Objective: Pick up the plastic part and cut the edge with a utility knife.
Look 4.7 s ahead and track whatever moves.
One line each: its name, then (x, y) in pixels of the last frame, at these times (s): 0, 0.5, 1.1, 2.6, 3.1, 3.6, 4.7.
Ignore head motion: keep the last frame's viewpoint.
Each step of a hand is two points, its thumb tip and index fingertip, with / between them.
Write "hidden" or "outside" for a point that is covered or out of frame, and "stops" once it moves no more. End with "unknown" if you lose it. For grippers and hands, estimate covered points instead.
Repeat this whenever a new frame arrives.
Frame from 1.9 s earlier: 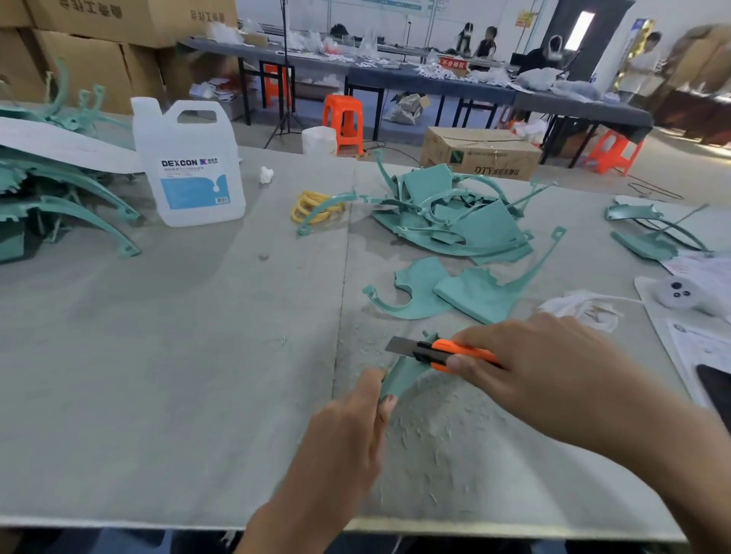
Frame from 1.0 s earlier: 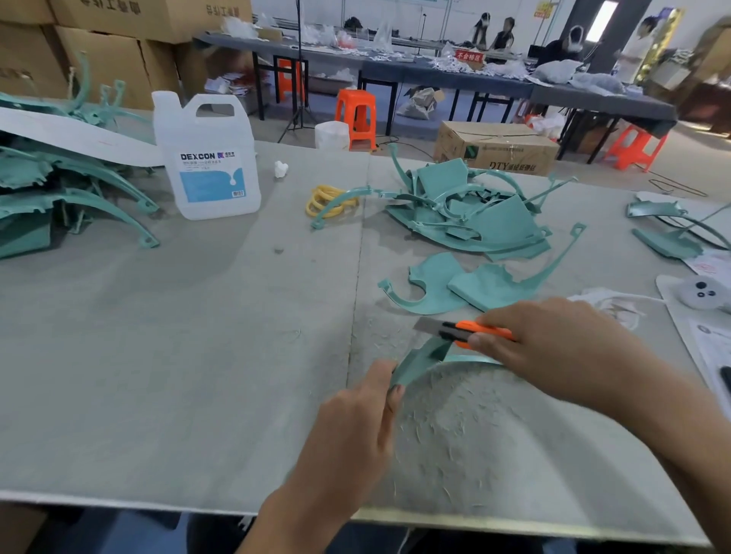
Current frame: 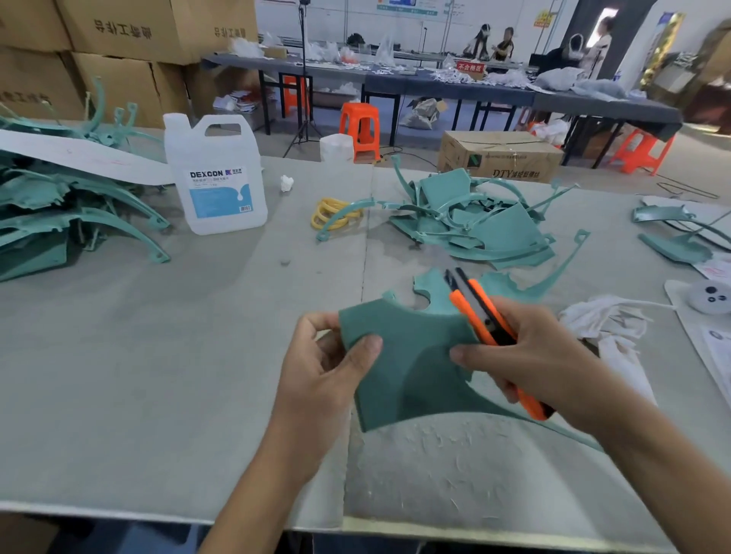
orange utility knife: (493, 331) (454, 368) (430, 323) (497, 290) (510, 268) (378, 354) (388, 311)
teal plastic part: (413, 360) (388, 349) (377, 412) (417, 334) (379, 265) (325, 309) (339, 301)
left hand: (380, 335)/(354, 325) (427, 323)/(365, 285) (401, 354)/(402, 325) (365, 341)/(390, 307) (329, 306)/(343, 274) (318, 319)/(314, 311) (318, 310)/(321, 316)
right hand: (451, 353)/(475, 342) (389, 394)/(418, 378) (414, 331)/(436, 350) (452, 305)/(465, 296) (471, 276)/(475, 271) (373, 371)/(359, 367) (378, 319)/(369, 331)

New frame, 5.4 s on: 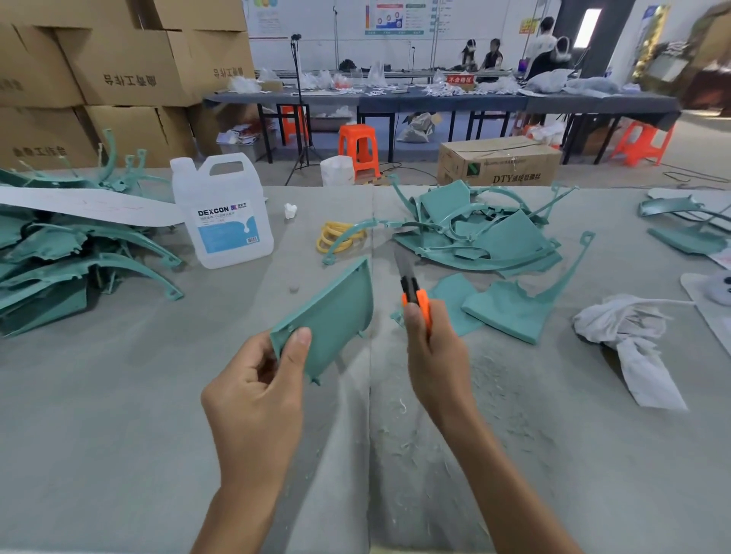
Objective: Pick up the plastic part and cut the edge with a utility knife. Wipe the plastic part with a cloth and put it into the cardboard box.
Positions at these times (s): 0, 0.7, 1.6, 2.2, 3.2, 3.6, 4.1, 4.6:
orange utility knife: (417, 306) (403, 312) (379, 344) (458, 413) stops
teal plastic part: (331, 320) (322, 337) (286, 362) (283, 374) (312, 385) (330, 323) (290, 332) (272, 332)
white cloth: (628, 339) (628, 339) (628, 339) (628, 339) (548, 320) (285, 356) (276, 379) (277, 386)
left hand: (296, 331)/(300, 330) (282, 376)/(278, 363) (271, 403)/(278, 398) (269, 405)/(271, 405) (293, 398)/(292, 405) (281, 365)/(333, 350) (261, 357)/(307, 339) (239, 358)/(273, 337)
right hand: (410, 305)/(414, 329) (374, 297)/(382, 317) (386, 347)/(380, 337) (503, 355)/(512, 329) (562, 272)/(552, 325) (298, 374)/(289, 331) (306, 366)/(299, 348) (300, 347)/(298, 342)

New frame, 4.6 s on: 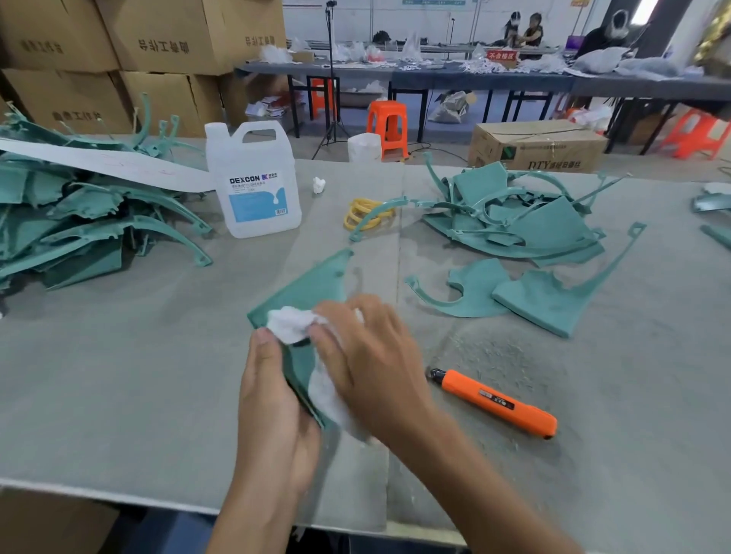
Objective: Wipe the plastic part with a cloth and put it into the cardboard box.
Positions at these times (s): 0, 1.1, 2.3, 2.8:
teal plastic part: (303, 303) (339, 386) (296, 336) (317, 422)
white cloth: (314, 354) (405, 422) (296, 390) (305, 320)
left hand: (269, 325)/(303, 307) (306, 350)/(319, 328) (277, 304)/(282, 290) (271, 310)/(310, 289)
right hand: (330, 319)/(328, 315) (384, 312)/(364, 333) (287, 404)/(282, 374) (302, 329)/(305, 308)

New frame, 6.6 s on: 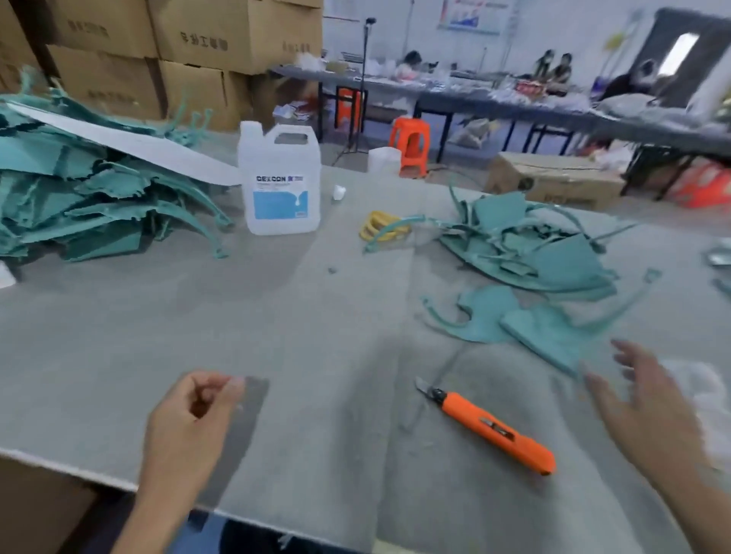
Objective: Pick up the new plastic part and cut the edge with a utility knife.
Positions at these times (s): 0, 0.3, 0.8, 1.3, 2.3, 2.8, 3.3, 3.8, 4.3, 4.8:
orange utility knife: (487, 427) (487, 427) (487, 427) (487, 427) (473, 411) (400, 384) (410, 355) (428, 353) (423, 328) (385, 359)
teal plastic part: (484, 315) (484, 315) (412, 333) (387, 360) (342, 346) (355, 356) (357, 361) (356, 360) (351, 339) (348, 349)

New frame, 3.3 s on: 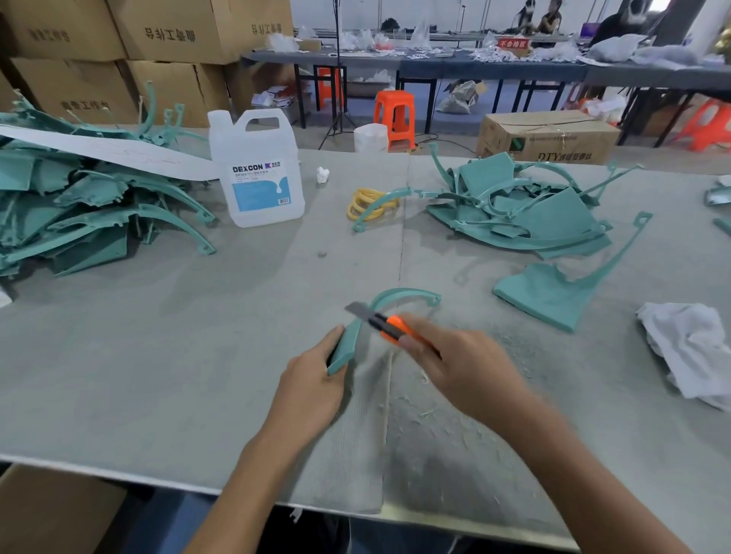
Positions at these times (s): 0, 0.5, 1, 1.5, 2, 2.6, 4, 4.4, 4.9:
orange utility knife: (396, 328) (415, 325) (411, 301) (370, 335) (419, 287) (447, 290) (425, 293) (420, 284) (459, 269)
teal plastic part: (347, 340) (346, 339) (336, 319) (336, 329) (342, 330) (344, 341) stops
left hand: (340, 356)/(350, 324) (339, 351)/(342, 319) (327, 335)/(347, 345) (333, 341)/(337, 342) (337, 341)/(341, 335) (343, 348)/(348, 336) (339, 352)/(345, 335) (345, 358)/(348, 335) (343, 352)/(348, 336)
right hand: (403, 338)/(393, 315) (414, 335)/(405, 320) (412, 303)/(413, 300) (377, 335)/(369, 329) (421, 290)/(414, 287) (448, 288)/(456, 296) (423, 291)/(429, 312) (422, 279)/(426, 292) (459, 267)/(467, 276)

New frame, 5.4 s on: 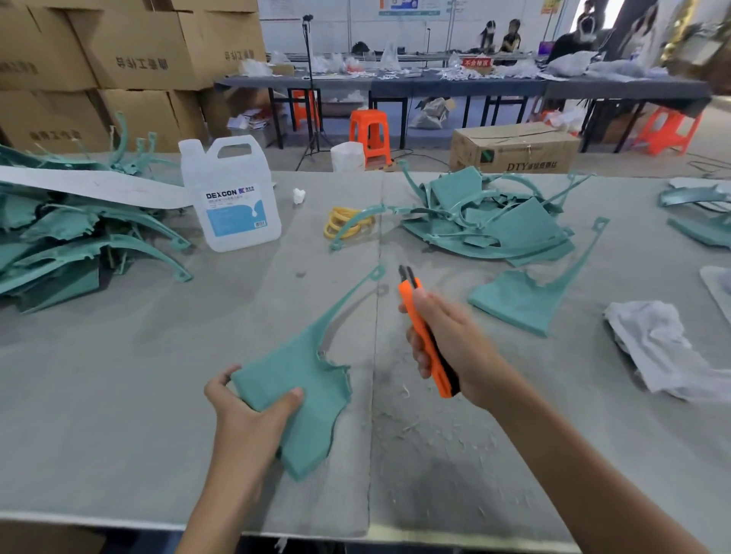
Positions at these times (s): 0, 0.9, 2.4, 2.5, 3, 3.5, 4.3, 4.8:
orange utility knife: (426, 332) (349, 364) (386, 264) (394, 265) (348, 337) (357, 306) (382, 293) (402, 312)
teal plastic part: (300, 391) (313, 411) (318, 408) (318, 406) (317, 404) (317, 404) (297, 436) (304, 429)
left hand: (302, 390)/(243, 368) (342, 429)/(310, 381) (345, 423)/(316, 378) (343, 423)/(316, 378) (341, 419)/(313, 376) (342, 422)/(314, 376) (359, 312)/(359, 324) (361, 310)/(355, 329)
right hand: (415, 293)/(401, 313) (350, 367)/(351, 360) (406, 261)/(401, 265) (406, 261)/(412, 262) (348, 341)/(356, 335) (358, 309)/(366, 303) (375, 278)/(373, 286) (400, 316)/(407, 317)

